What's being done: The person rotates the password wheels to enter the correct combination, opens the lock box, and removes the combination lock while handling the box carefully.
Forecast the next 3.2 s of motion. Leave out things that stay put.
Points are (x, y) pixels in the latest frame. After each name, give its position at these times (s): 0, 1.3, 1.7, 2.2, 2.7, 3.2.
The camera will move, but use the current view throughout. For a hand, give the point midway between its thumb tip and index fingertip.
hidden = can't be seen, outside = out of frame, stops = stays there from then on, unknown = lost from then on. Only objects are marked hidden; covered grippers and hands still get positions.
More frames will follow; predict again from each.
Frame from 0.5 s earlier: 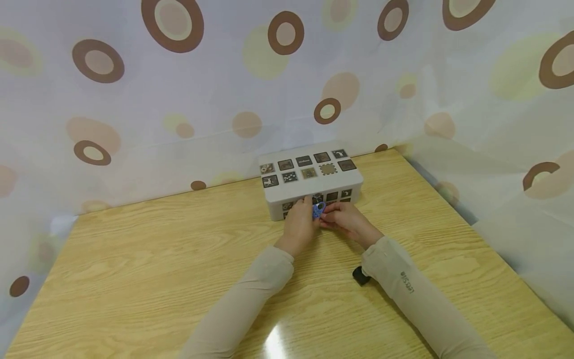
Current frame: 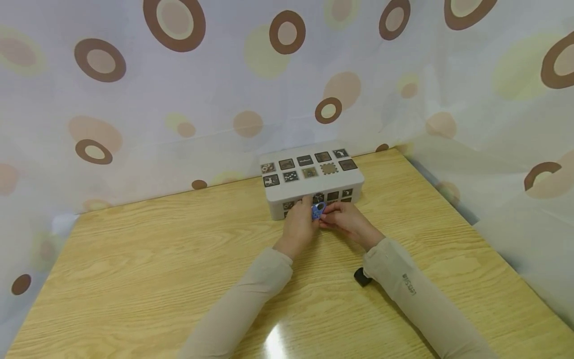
blue combination padlock: (317, 211) (298, 224) (283, 228) (264, 228) (253, 227) (249, 228)
left hand: (320, 210) (300, 222) (286, 226) (269, 228) (259, 229) (254, 227)
right hand: (327, 215) (310, 220) (296, 223) (277, 225) (264, 227) (258, 229)

